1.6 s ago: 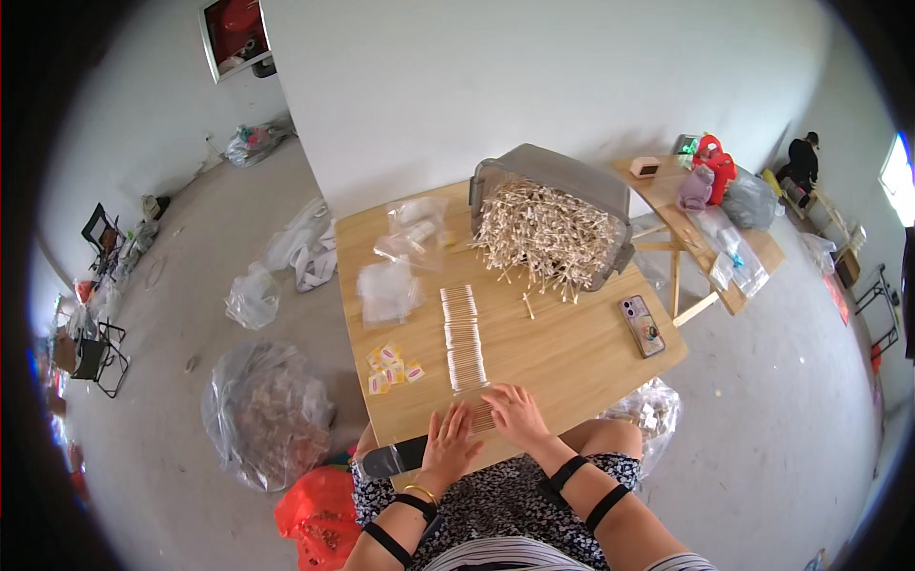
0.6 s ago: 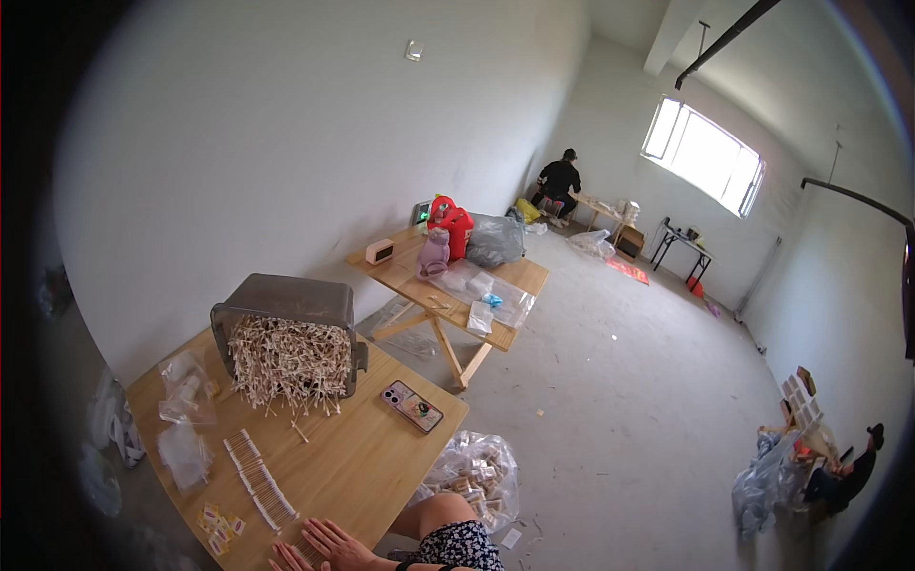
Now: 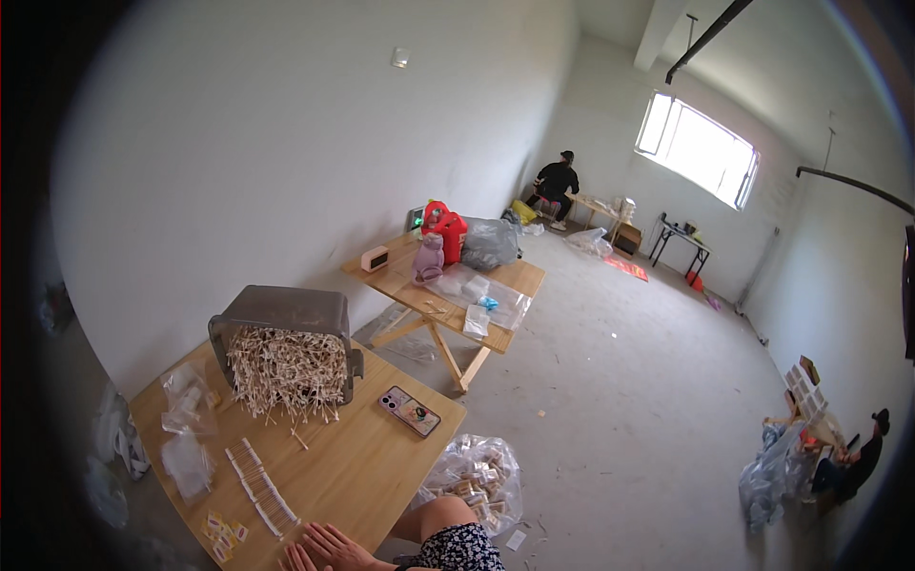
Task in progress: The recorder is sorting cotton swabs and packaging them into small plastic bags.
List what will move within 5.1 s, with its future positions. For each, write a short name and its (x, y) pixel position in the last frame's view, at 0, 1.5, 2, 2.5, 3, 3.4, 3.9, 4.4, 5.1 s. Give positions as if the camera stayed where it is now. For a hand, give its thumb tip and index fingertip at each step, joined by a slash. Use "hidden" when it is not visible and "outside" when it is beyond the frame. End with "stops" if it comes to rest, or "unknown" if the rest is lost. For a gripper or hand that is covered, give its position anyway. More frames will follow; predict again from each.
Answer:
yellow paper label: hidden (228, 559) (244, 564) (313, 560) (312, 558) (308, 557) outside outside outside
bunch of cotton swabs: (307, 554) hidden (319, 554) (320, 564) (317, 562) (311, 562) outside outside outside
left hand: (332, 567)/(300, 546) (228, 565)/(221, 569) (246, 570)/outside (305, 560)/(303, 558) (301, 548)/(295, 549) outside outside outside outside

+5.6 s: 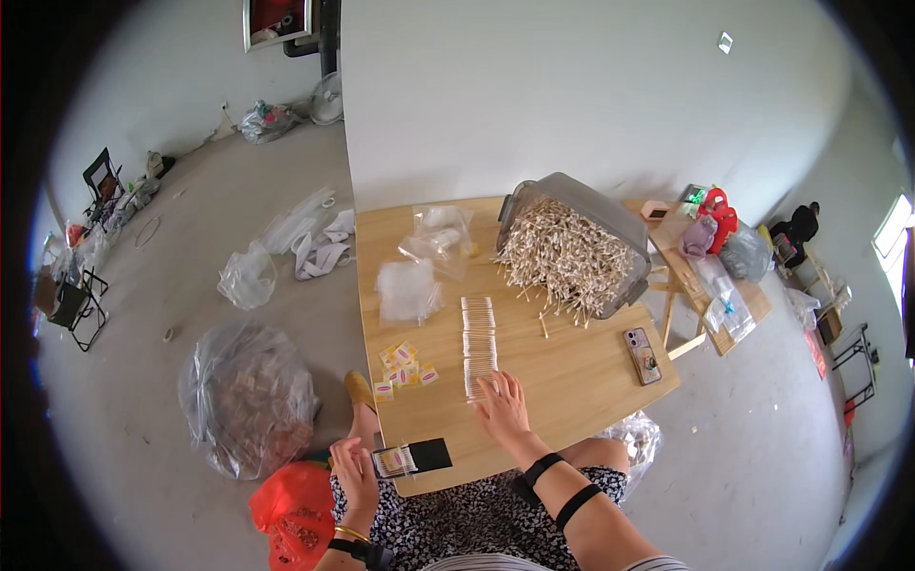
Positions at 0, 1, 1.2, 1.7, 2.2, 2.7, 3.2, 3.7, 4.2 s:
bunch of cotton swabs: (480, 388) (481, 390) (480, 387) (485, 412) (480, 416) (484, 420) (458, 439) (421, 455) (421, 454)
left hand: (363, 452)/(357, 443) (483, 422)/(470, 388) (485, 424)/(470, 390) (481, 443)/(469, 408) (469, 437)/(444, 402) (492, 442)/(462, 404) (365, 447)/(341, 434) (367, 439)/(371, 454) (366, 441)/(371, 457)
right hand: (475, 406)/(480, 378) (488, 395)/(480, 378) (485, 390)/(479, 376) (490, 420)/(490, 396) unknown

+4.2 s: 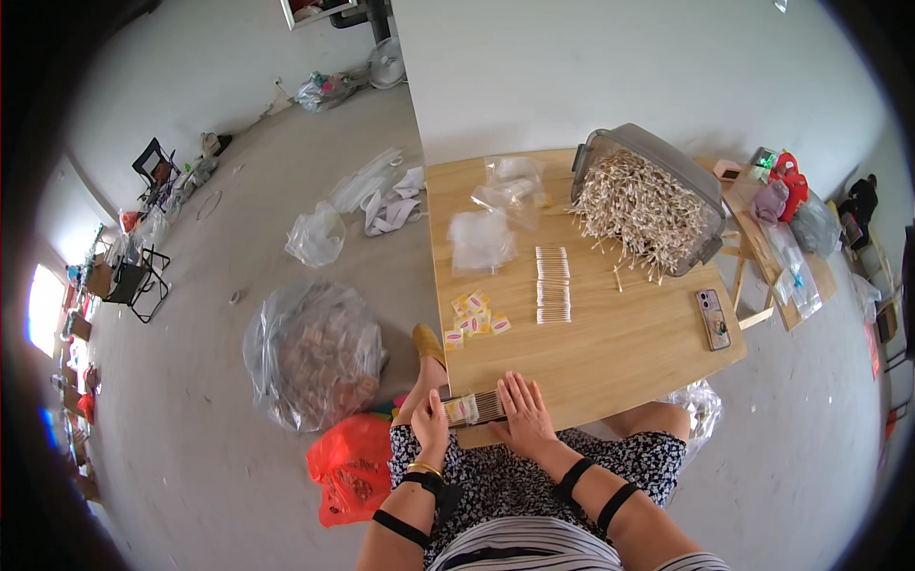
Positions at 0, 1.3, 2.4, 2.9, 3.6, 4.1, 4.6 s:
bunch of cotton swabs: (488, 405) hidden (482, 407) (470, 409) (475, 408) (469, 410) (464, 412)
left hand: (433, 391)/(436, 408) (444, 393)/(439, 404) (451, 390)/(442, 405) (439, 390)/(436, 411) (444, 393)/(442, 415) (440, 392)/(444, 412) (459, 403)/(452, 406)

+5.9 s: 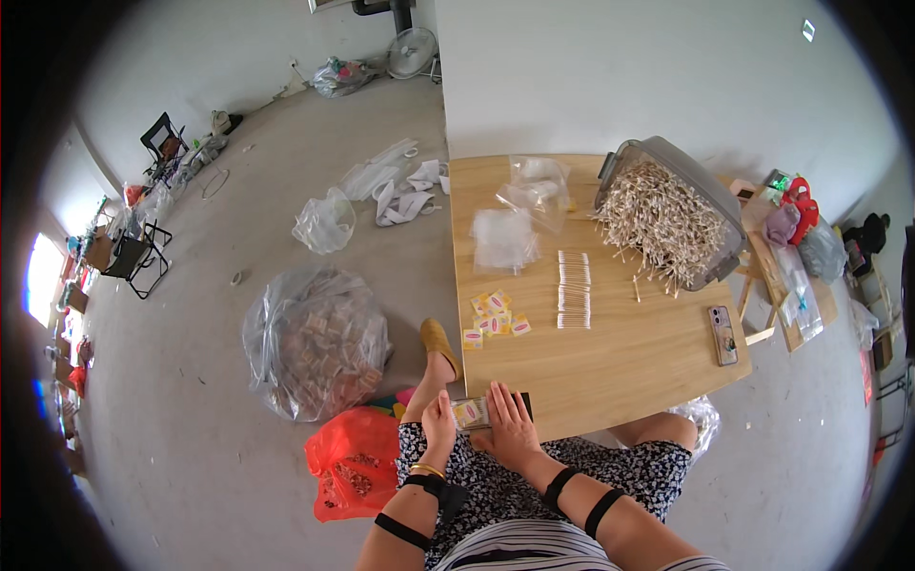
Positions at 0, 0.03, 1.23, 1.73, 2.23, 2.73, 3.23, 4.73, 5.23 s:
bunch of cotton swabs: (573, 314) (573, 314) (570, 315) (570, 314) (571, 354) (573, 362) (572, 362) (574, 366) (569, 369)
left hand: (444, 390)/(449, 409) (444, 390)/(449, 409) (491, 396)/(481, 371) (543, 407)/(537, 382) (568, 379)/(558, 339) (572, 387)/(553, 348) (564, 392)/(553, 351) unknown
right hand: (475, 435)/(491, 391) (474, 436)/(491, 391) (567, 325)/(567, 306) (571, 321)/(568, 309) (574, 358)/(573, 339) (556, 381)/(577, 344) (565, 365)/(580, 334) (572, 373)/(579, 366) (552, 390)/(576, 349)

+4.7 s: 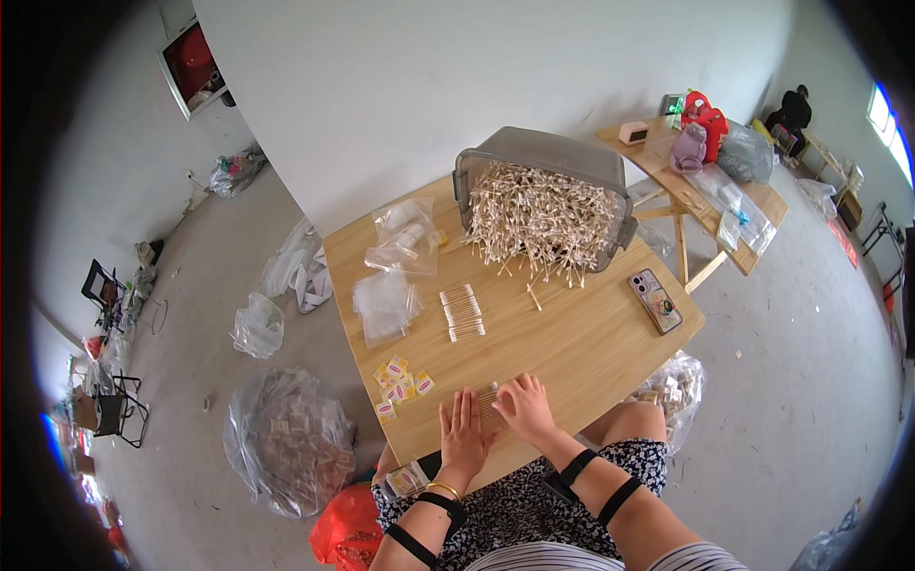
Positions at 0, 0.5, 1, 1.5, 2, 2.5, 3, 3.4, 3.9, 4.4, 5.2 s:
bunch of cotton swabs: (488, 405) (484, 410) (472, 411) (435, 468) (419, 475) (423, 472) (417, 479) stops
right hand: (498, 407)/(502, 397) (484, 429)/(492, 383) (476, 427)/(484, 386) (449, 477)/(444, 439) (429, 490)/(427, 449) (441, 490)/(438, 442) (475, 460)/(471, 433) (540, 434)/(538, 425) (545, 452)/(540, 427) (644, 440)/(659, 431) (635, 437)/(638, 425)

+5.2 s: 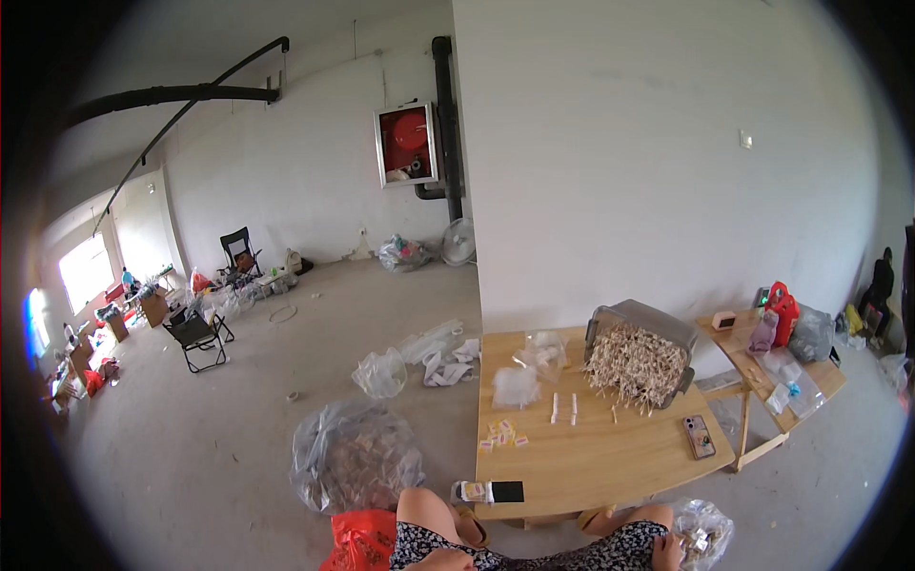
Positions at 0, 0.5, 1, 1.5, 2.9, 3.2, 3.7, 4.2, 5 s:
left hand: outside/(475, 566) (429, 525)/(424, 523) (400, 526)/(401, 527) (400, 552)/(395, 556) (444, 539)/(427, 512) (445, 537)/(428, 509) (438, 530)/(423, 502) (469, 494)/(459, 474) (481, 441)/(473, 424)
right hand: (657, 536)/(663, 534) outside outside outside (667, 544)/(670, 543) (638, 533)/(659, 520) (666, 520)/(671, 516) (665, 553)/(648, 554) (619, 555)/(607, 558)

